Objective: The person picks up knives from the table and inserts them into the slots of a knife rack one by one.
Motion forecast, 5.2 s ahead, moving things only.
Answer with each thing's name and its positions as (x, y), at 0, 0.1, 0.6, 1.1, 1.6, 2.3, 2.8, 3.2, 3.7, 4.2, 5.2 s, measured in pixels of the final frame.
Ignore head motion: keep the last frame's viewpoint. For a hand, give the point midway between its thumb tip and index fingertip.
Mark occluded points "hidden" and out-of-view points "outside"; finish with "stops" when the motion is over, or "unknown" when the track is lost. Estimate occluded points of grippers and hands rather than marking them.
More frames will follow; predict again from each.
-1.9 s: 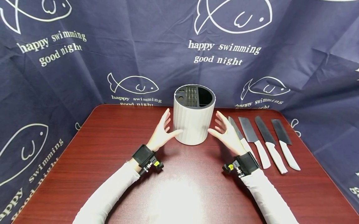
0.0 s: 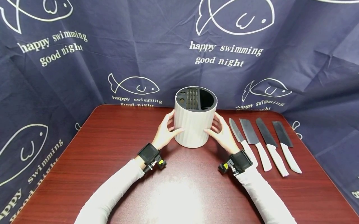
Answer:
white cylindrical knife rack: (195, 117) (195, 118) (195, 120) (195, 123) (196, 126) (197, 129) stops
left hand: (177, 120) (177, 120) (178, 123) (178, 127) (178, 132) stops
right hand: (208, 120) (208, 121) (209, 124) (210, 128) (210, 131) (211, 135) (211, 136) (212, 136) (221, 137) (236, 140) (246, 149)

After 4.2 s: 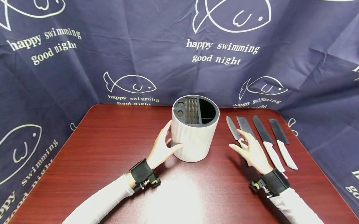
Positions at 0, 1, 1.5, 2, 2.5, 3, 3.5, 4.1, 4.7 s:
small pointed knife with white handle: (240, 139) (240, 139) (240, 139) (240, 139) (241, 141) (241, 141) (243, 140) (246, 136) (249, 130)
right hand: (233, 138) (243, 147) (243, 152) (243, 154) (244, 154) (246, 154) (252, 153) (256, 148) (261, 138)

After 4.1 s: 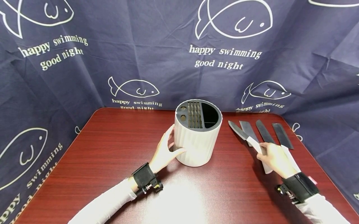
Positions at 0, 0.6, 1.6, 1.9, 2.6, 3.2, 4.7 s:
small pointed knife with white handle: (248, 139) (250, 132) (250, 125) (250, 123) (251, 122) (256, 112) (260, 87)
right hand: (260, 152) (265, 142) (266, 129) (267, 127) (271, 120) (280, 110) (299, 78)

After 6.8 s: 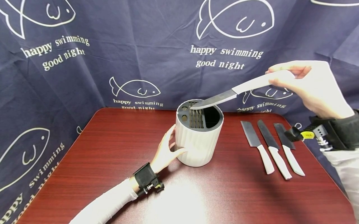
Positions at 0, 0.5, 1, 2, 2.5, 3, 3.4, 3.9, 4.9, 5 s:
small pointed knife with white handle: (236, 91) (231, 86) (229, 85) (225, 83) (221, 78) (216, 80) (211, 84) (200, 94) (195, 101) (195, 101)
right hand: (270, 74) (265, 63) (261, 59) (253, 51) (245, 45) (236, 45) (226, 51) (208, 68) (195, 84) (194, 84)

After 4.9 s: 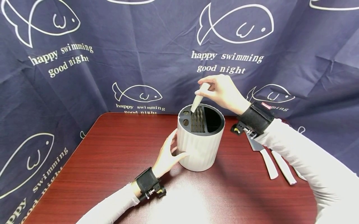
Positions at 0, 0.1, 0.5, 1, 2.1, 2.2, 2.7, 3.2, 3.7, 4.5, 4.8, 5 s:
right hand: (196, 88) (195, 89) (196, 89) (196, 89) (238, 98) (242, 101) (252, 114) (256, 128) (260, 140) (264, 157) (263, 159) (264, 162)

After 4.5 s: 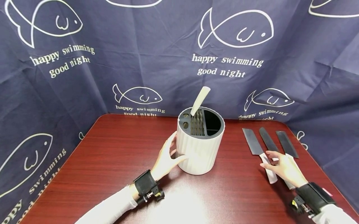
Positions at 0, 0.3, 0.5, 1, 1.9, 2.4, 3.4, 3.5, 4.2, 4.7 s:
square-tipped knife with white handle: (260, 153) (260, 153) (260, 153) (261, 154) (263, 150) (265, 146) (266, 136) (266, 135) (264, 130) (263, 127)
right hand: (263, 161) (263, 163) (264, 166) (266, 169) (273, 166) (278, 159) (283, 143) (284, 142) (285, 131) (284, 124)

